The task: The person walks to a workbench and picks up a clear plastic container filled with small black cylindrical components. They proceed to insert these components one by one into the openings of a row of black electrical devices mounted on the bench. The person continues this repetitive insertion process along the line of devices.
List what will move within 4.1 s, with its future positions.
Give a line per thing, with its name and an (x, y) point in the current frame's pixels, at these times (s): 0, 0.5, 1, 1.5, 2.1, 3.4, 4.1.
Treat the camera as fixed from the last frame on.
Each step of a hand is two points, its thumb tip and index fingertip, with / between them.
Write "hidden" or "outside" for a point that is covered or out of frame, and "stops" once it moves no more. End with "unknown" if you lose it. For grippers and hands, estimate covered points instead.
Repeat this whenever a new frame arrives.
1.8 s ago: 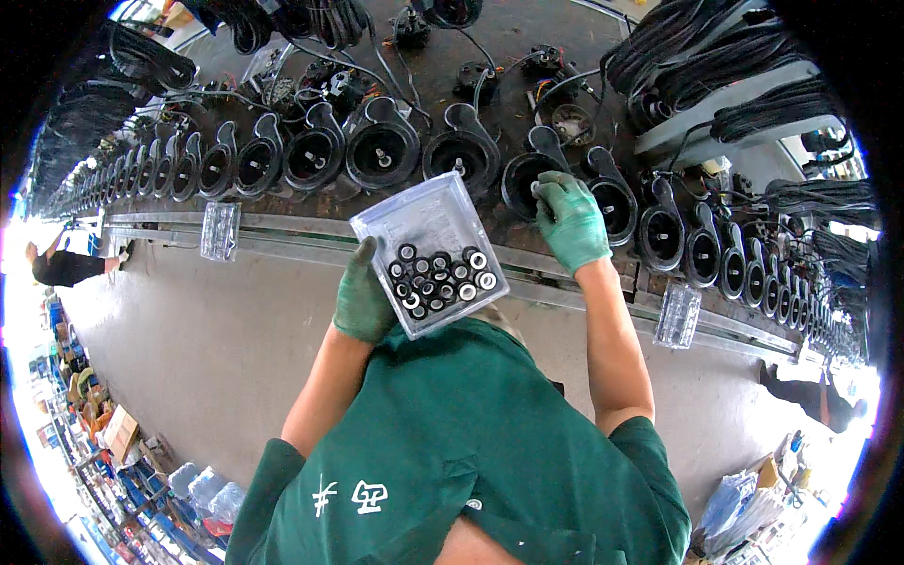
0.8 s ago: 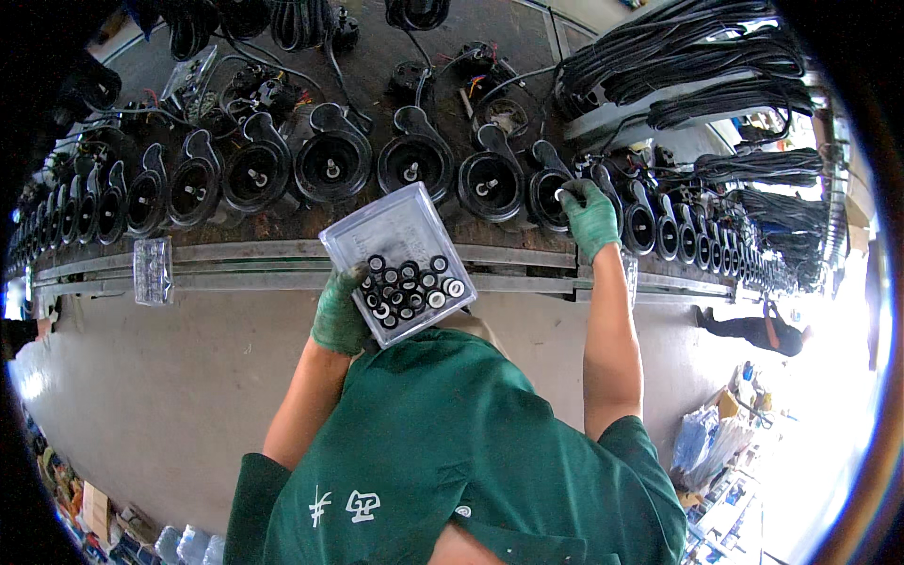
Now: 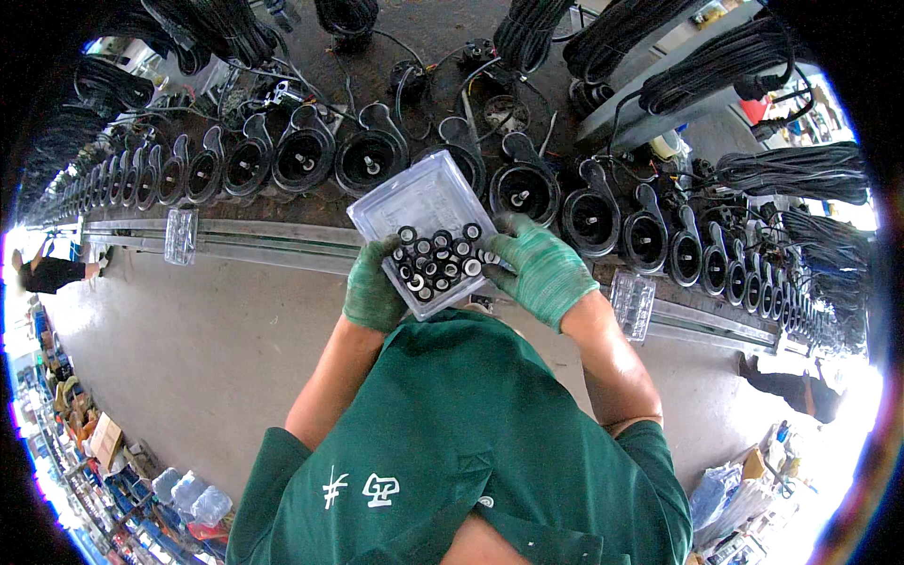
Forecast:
clear plastic container: (427, 234) (447, 243) (465, 247) (503, 258) (517, 269) (545, 279) (602, 292)
small black ring component: (489, 257) (537, 243) (583, 217) (577, 224) stops
small black ring component: hidden hidden hidden hidden (503, 276) hidden (648, 238)
left hand: (390, 238)/(422, 226) (412, 245)/(434, 233) (428, 248)/(449, 235) (477, 257)/(497, 246) (498, 270)/(511, 255) (524, 276)/(527, 252) (583, 297)/(589, 277)
right hand: (495, 270)/(489, 238) (549, 244)/(554, 224) (589, 213)/(585, 200) (551, 286)/(542, 263) (550, 297)/(552, 277) (615, 286)/(613, 268) (686, 279)/(694, 273)

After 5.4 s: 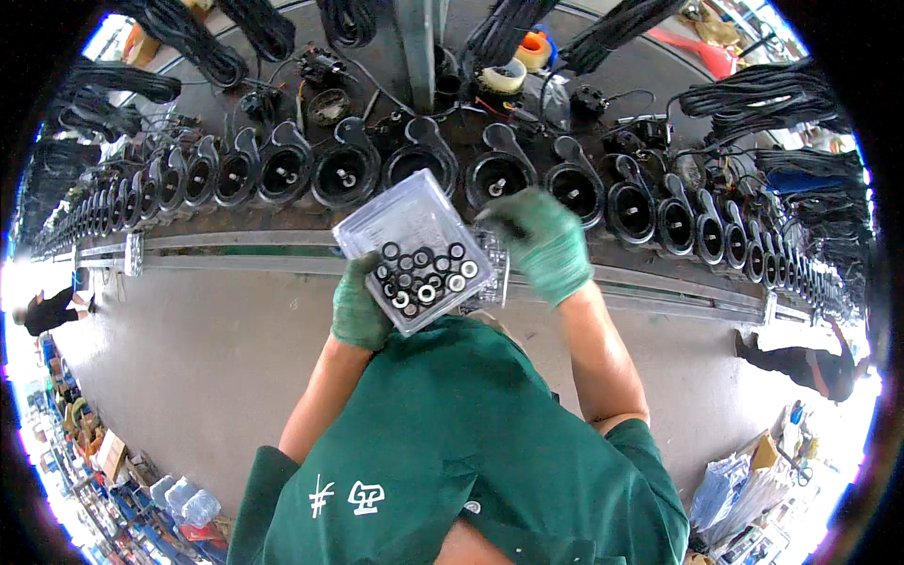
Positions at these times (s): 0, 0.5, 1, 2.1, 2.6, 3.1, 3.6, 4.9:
clear plastic container: (414, 251) (436, 266) (460, 266) (522, 276) (556, 279) (566, 280) (594, 284) (633, 289)
small black ring component: (483, 223) (572, 193) hidden (566, 200) stops
small black ring component: hidden hidden hidden hidden (600, 269) (670, 222) (667, 229) (667, 229)
left hand: (376, 254)/(406, 239) (396, 269)/(421, 256) (434, 266)/(449, 242) (492, 273)/(505, 257) (528, 278)/(544, 264) (539, 280)/(546, 263) (577, 278)/(591, 268) (623, 284)/(627, 269)
right hand: (502, 227)/(497, 209) (579, 205)/(575, 186) (500, 295)/(485, 263) (631, 239)/(628, 218) (615, 274)/(613, 260) (673, 232)/(674, 222) (610, 291)/(597, 273) (646, 312)/(641, 291)

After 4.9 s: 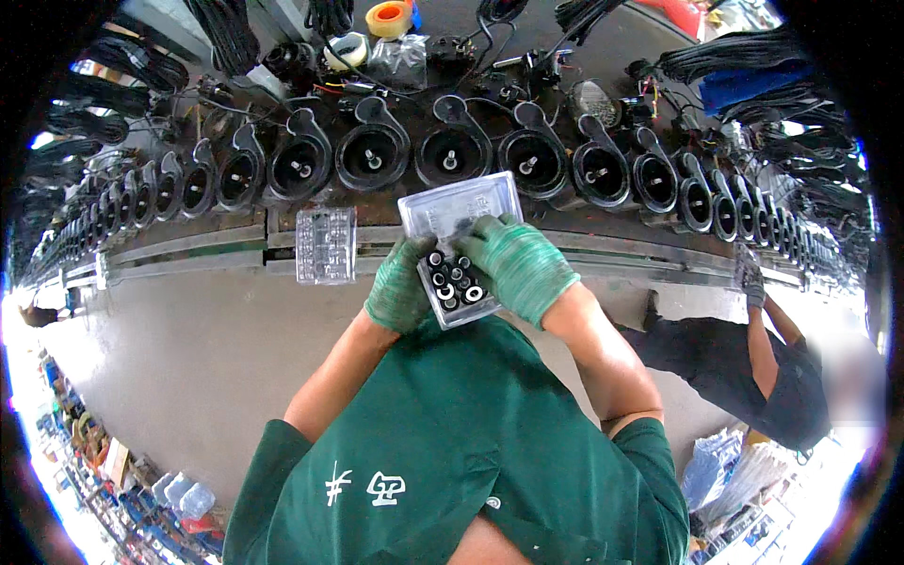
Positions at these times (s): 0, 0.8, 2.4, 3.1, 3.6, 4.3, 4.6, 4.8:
clear plastic container: (460, 246) (471, 236) (546, 234) (566, 230) (560, 230) (558, 237) (577, 235) (592, 235)
small black ring component: hidden (674, 186) (647, 186) stops
small black ring component: hidden hidden hidden hidden (601, 239) (718, 218) stops
left hand: (435, 241)/(455, 223) (432, 229)/(459, 219) (513, 222)/(523, 216) (542, 216)/(558, 211) (533, 217)/(550, 211) (529, 226)/(536, 218) (549, 219)/(556, 216) (566, 220)/(569, 216)
right hand: (481, 271)/(466, 246) (669, 185)/(672, 177) (693, 207)/(695, 197) (603, 284)/(598, 258) (606, 269)/(598, 255) (718, 215)/(717, 210) (716, 209)/(716, 201) (720, 208)/(720, 198)

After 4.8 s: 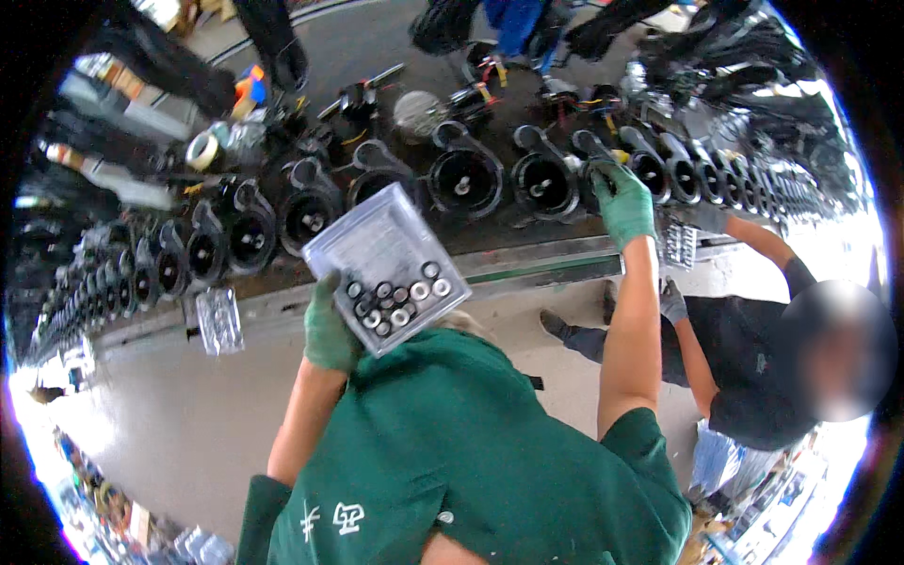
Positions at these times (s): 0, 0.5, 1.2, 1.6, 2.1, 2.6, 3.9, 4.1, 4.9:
clear plastic container: (387, 268) (389, 258) (389, 267) (354, 273) (447, 260) (524, 220) (644, 226) (651, 219) (696, 225)
small black ring component: hidden (432, 254) (508, 216) (661, 179) (641, 179) hidden hidden hidden hidden
small black ring component: hidden hidden hidden hidden hidden (581, 249) (689, 183) (689, 183) hidden
left hand: (333, 268)/(367, 254) (354, 257)/(390, 239) (339, 259)/(383, 247) (300, 277)/(335, 255) (400, 264)/(420, 245) (493, 208)/(522, 201) (640, 224)/(621, 214) (643, 216)/(636, 208) (696, 223)/(681, 213)
right hand: (595, 175)/(595, 163) (454, 286)/(442, 271) (510, 229)/(507, 208) (660, 175)/(663, 171) (654, 193)/(656, 174) (586, 261)/(578, 227) (697, 215)/(694, 200) (693, 245)/(688, 225) (723, 230)/(719, 212)

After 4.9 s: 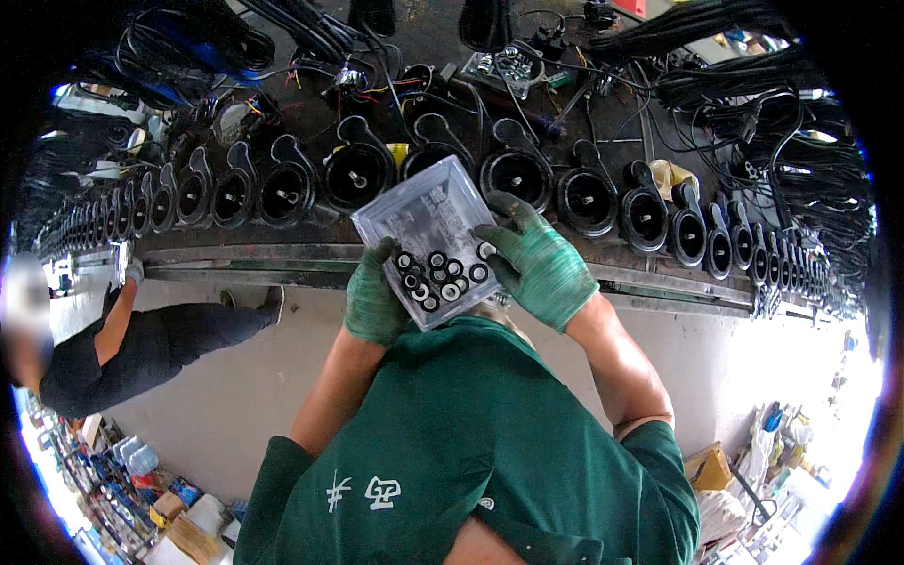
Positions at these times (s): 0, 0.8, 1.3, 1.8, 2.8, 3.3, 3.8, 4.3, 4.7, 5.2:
clear plastic container: (428, 243) (439, 258) (427, 253) (443, 248) (507, 248) (528, 249) (547, 253) (574, 254) (598, 258) (625, 271)
small black ring component: (486, 250) (520, 212) (515, 182) (505, 185) hidden hidden hidden hidden hidden hidden
small black ring component: hidden hidden hidden (496, 271) (581, 205) (581, 205) hidden hidden hidden hidden
small black ring component: hidden hidden hidden hidden (551, 279) (594, 262) (635, 215) (636, 220) (636, 220) hidden
small black ring component: hidden hidden hidden hidden hidden hidden hidden hidden (689, 235) (668, 231)
left hand: (389, 239)/(422, 225) (392, 263)/(421, 241) (383, 257)/(409, 235) (399, 245)/(433, 228) (472, 248)/(487, 229) (497, 249)/(513, 229) (517, 249)/(521, 233) (554, 249)/(564, 232) (579, 251)/(580, 235) (616, 266)/(603, 250)
right hand: (496, 258)/(481, 227) (523, 233)/(516, 200) (519, 189)/(523, 168) (504, 263)/(495, 245) (570, 285)/(560, 260) (597, 270)/(592, 257) (640, 227)/(640, 212) (599, 282)/(588, 263) (690, 234)/(687, 219) (678, 228)/(673, 214)

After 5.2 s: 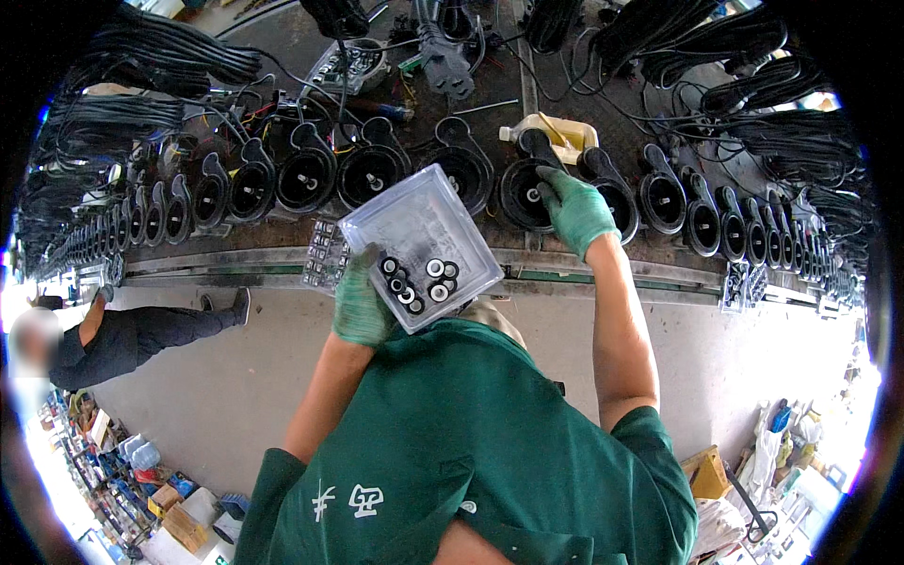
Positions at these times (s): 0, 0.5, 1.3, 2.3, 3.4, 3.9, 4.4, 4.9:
clear plastic container: (421, 247) (441, 244) (501, 235) (540, 235) (597, 242) (612, 248) (625, 248) (653, 257)
small black ring component: hidden (461, 265) (611, 210) (610, 215) hidden hidden hidden hidden
small black ring component: hidden hidden hidden (580, 256) (658, 205) (658, 205) (658, 205) hidden
small black ring component: hidden hidden hidden hidden hidden (637, 280) (691, 221) (717, 237)
left hand: (374, 242)/(406, 227) (408, 232)/(442, 221) (461, 232)/(483, 218) (510, 230)/(524, 217) (576, 234)/(579, 218) (590, 240)/(596, 226) (607, 251)/(594, 231) (643, 260)/(630, 238)
right hand: (544, 189)/(540, 173) (475, 285)/(465, 261) (612, 211)/(609, 199) (600, 276)/(590, 257) (634, 298)/(620, 276) (650, 290)/(642, 277) (695, 222)/(690, 211) (696, 291)/(688, 272)

